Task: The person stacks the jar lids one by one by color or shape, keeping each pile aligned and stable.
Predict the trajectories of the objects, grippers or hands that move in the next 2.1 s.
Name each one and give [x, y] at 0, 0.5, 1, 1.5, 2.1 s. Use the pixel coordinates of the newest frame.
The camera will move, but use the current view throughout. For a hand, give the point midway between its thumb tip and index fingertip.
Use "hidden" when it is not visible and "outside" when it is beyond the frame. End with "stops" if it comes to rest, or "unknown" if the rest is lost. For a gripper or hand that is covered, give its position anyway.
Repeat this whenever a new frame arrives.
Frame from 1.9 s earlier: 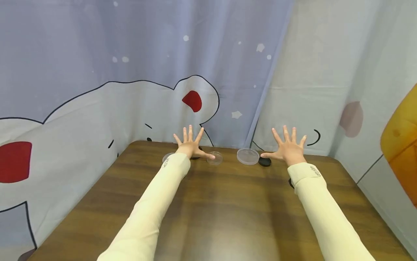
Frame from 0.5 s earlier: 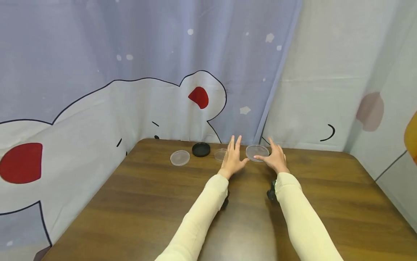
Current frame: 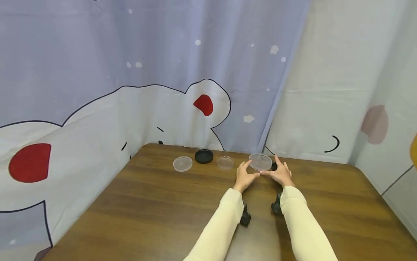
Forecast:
left hand: [253, 166] [250, 166] [246, 164] [246, 164] [243, 166]

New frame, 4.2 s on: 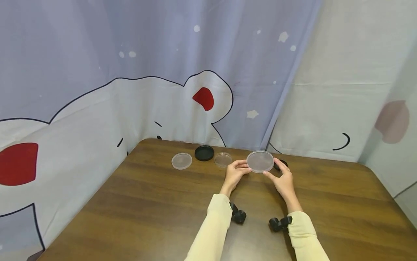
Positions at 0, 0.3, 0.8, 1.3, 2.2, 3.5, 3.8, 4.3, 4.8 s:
large frosted plastic lid: [260, 162] [256, 163] [244, 164] [233, 169] [227, 176] stops
left hand: [247, 165] [243, 167] [230, 166] [219, 167] [213, 172] stops
right hand: [266, 164] [263, 165] [251, 165] [243, 171] [236, 176] [236, 178] stops

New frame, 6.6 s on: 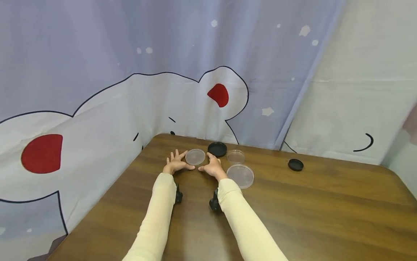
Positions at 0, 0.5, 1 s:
medium frosted plastic lid: [195, 157] [197, 158] [199, 147]
left hand: [189, 158] [191, 158] [194, 149]
right hand: [201, 160] [200, 158] [206, 147]

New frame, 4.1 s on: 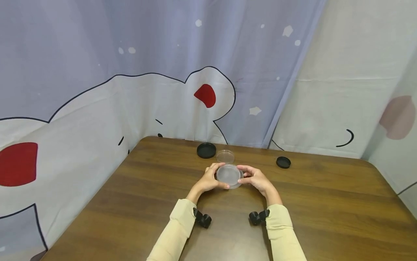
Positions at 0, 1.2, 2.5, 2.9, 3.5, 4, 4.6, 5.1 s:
left hand: [225, 174] [226, 174] [226, 174] [225, 173] [212, 161] [216, 160] [218, 158] [221, 154]
right hand: [235, 173] [236, 173] [236, 173] [237, 171] [242, 162] [232, 156] [231, 156] [233, 151]

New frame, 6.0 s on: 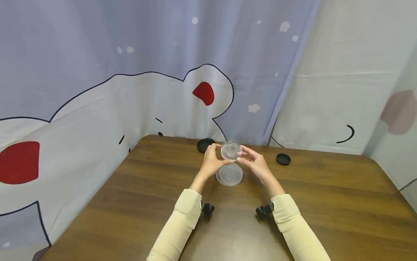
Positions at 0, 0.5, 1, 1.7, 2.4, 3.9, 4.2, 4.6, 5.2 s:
small clear plastic lid: [231, 151] [232, 155] [230, 162] [230, 170] stops
left hand: [224, 153] [225, 158] [224, 165] [223, 173] stops
right hand: [236, 151] [237, 157] [236, 162] [235, 169] stops

